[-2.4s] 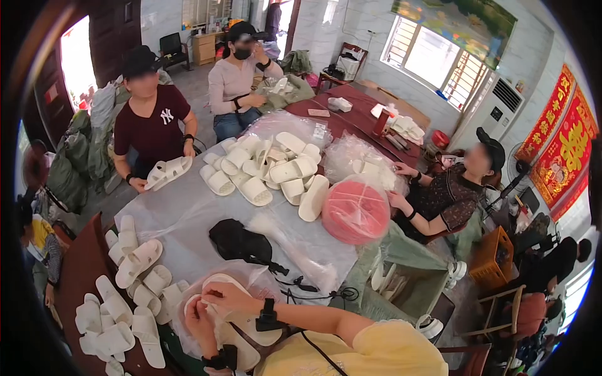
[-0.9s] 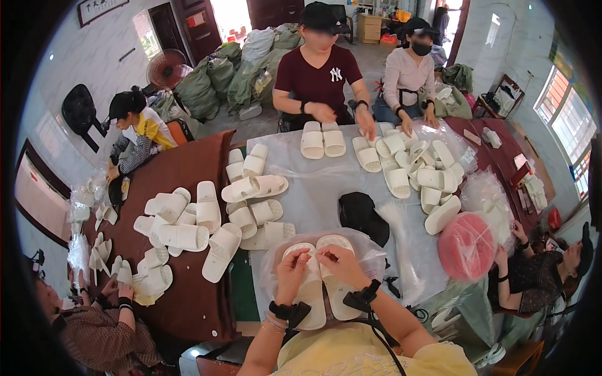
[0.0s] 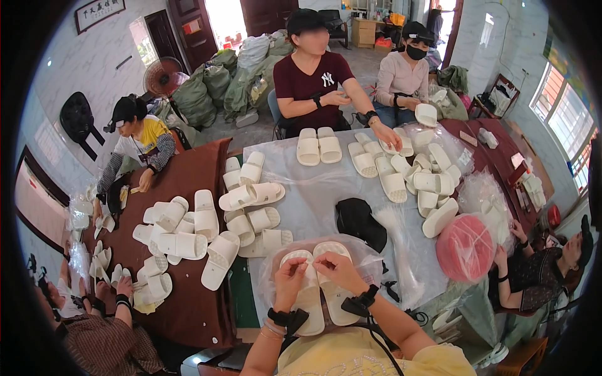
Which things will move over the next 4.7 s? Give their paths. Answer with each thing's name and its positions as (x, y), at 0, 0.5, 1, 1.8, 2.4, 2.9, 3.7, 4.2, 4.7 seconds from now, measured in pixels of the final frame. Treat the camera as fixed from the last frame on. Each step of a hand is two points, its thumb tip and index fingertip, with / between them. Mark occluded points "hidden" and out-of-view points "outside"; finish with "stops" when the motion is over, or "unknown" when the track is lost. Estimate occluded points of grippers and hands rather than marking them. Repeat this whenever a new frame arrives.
pair of white slide slippers: (320, 290) (315, 299) (314, 305) (313, 304) (313, 304) (313, 305) (315, 304) (268, 246) (271, 234)
left hand: (305, 265)/(305, 260) (304, 277)/(303, 272) (303, 281)/(303, 277) (302, 279)/(301, 278) (305, 281)/(304, 280) (301, 281)/(301, 279) (305, 281)/(305, 279) (245, 221)/(245, 221) (253, 210)/(253, 208)

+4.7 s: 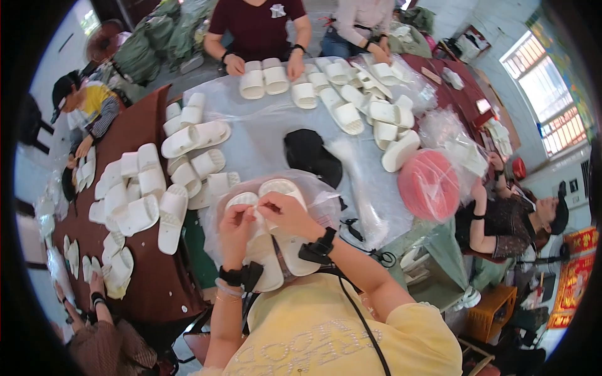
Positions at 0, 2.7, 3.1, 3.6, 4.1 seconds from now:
pair of white slide slippers: (269, 235) (222, 260) stops
left hand: (251, 211)/(252, 208) (193, 242)/(193, 241) (175, 251)/(176, 250) outside (360, 314)/(357, 297)
right hand: (262, 212)/(262, 208) (207, 224)/(204, 216) (216, 223)/(215, 196) (219, 234)/(213, 219) (190, 242)/(191, 231)

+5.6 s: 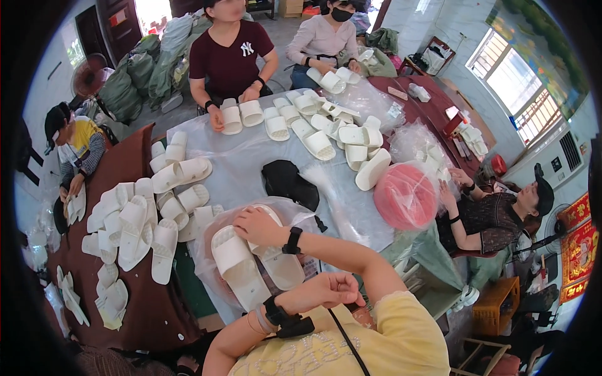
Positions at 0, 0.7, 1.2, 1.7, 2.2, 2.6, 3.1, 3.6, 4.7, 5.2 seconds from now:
pair of white slide slippers: (257, 258) (253, 259) (253, 251) (350, 172) (401, 192) (409, 194) stops
pair of white slide slippers: hidden hidden hidden hidden (129, 229) (129, 229) (138, 220) (125, 218) (257, 291) (241, 251)
left hand: (354, 297)/(358, 296) (151, 317)/(153, 315) (153, 308)/(152, 308) (183, 293)/(182, 293) (190, 280)/(187, 281) (157, 245)/(150, 246) (147, 219)/(145, 222) (130, 236)/(136, 235) (244, 317)/(248, 309) (240, 289)/(236, 275)
right hand: (238, 231)/(237, 226) (276, 260)/(261, 256) (258, 234)/(251, 240) (379, 180)/(369, 181) (424, 181)/(418, 177) (370, 192)/(364, 191) (372, 212)/(367, 211) (327, 215)/(321, 212) (266, 267)/(261, 263) (261, 252)/(258, 245)

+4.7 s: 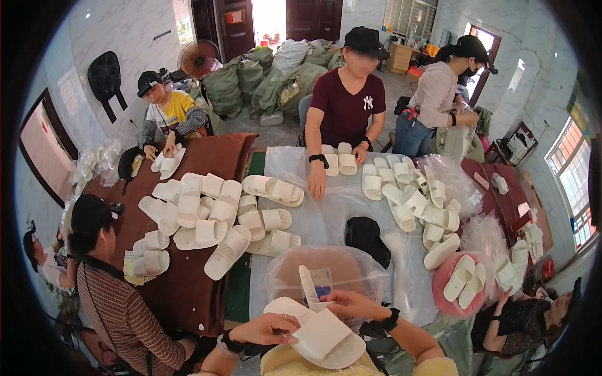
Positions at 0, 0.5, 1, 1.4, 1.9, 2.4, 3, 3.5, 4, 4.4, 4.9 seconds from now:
pair of white slide slippers: (314, 324) (313, 285) (315, 286) (314, 285) (319, 270) (329, 282) (328, 284) (323, 283) (323, 283) (321, 283) (298, 277)
left hand: (294, 342)/(299, 336) (295, 317)/(297, 304) (293, 311)/(295, 302) (291, 307)/(292, 299) (269, 298)/(267, 290) (269, 291)/(262, 274) (328, 324)/(332, 297) (316, 333)/(318, 331) (259, 306)/(264, 306) (275, 298)/(272, 292) (295, 305)/(288, 295)
right hand: (330, 307)/(324, 302) (332, 293)/(332, 286) (339, 288)/(322, 281) (324, 302)/(313, 288) (345, 271)/(332, 265) (338, 298)/(324, 294) (333, 326)/(331, 321) (393, 304)/(387, 304) (392, 277)/(388, 277) (332, 288)/(337, 280) (310, 282)/(317, 285)

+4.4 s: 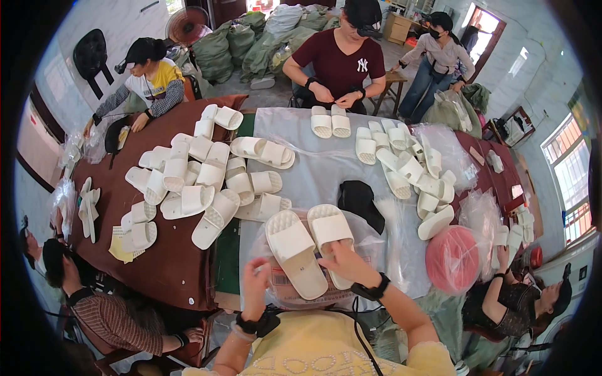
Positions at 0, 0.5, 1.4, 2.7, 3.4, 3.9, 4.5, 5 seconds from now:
pair of white slide slippers: (313, 251) (289, 245) (455, 247) stops
round tub in printed plastic bag: (318, 258) (318, 258) (311, 258) (282, 240) (452, 330) outside outside outside
left hand: (266, 267)/(262, 261) (286, 274)/(279, 263) (258, 264)/(255, 265) (240, 246)/(249, 250) (303, 261)/(306, 268) (306, 284)/(304, 292) (302, 283)/(301, 287) (293, 266)/(289, 273)
right hand: (324, 257)/(329, 247) (301, 250)/(309, 253) (379, 249)/(379, 246) (340, 241)/(328, 244) outside outside outside outside

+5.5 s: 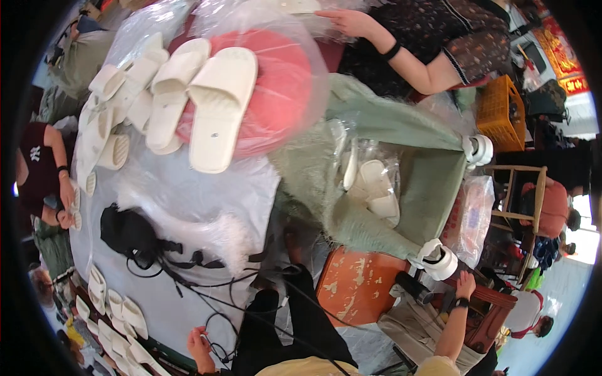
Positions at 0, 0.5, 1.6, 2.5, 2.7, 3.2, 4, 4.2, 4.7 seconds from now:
red-brown wooden chair: (400, 296) hidden (403, 299) (430, 303) (433, 287) hidden hidden hidden hidden
left hand: (193, 328)/(203, 329) (215, 354)/(224, 354) (228, 356)/(232, 360) (231, 357)/(234, 362) (228, 355)/(231, 361) (215, 345)/(217, 348) (201, 342)/(204, 343) (201, 342)/(205, 344) (203, 346)/(208, 348)

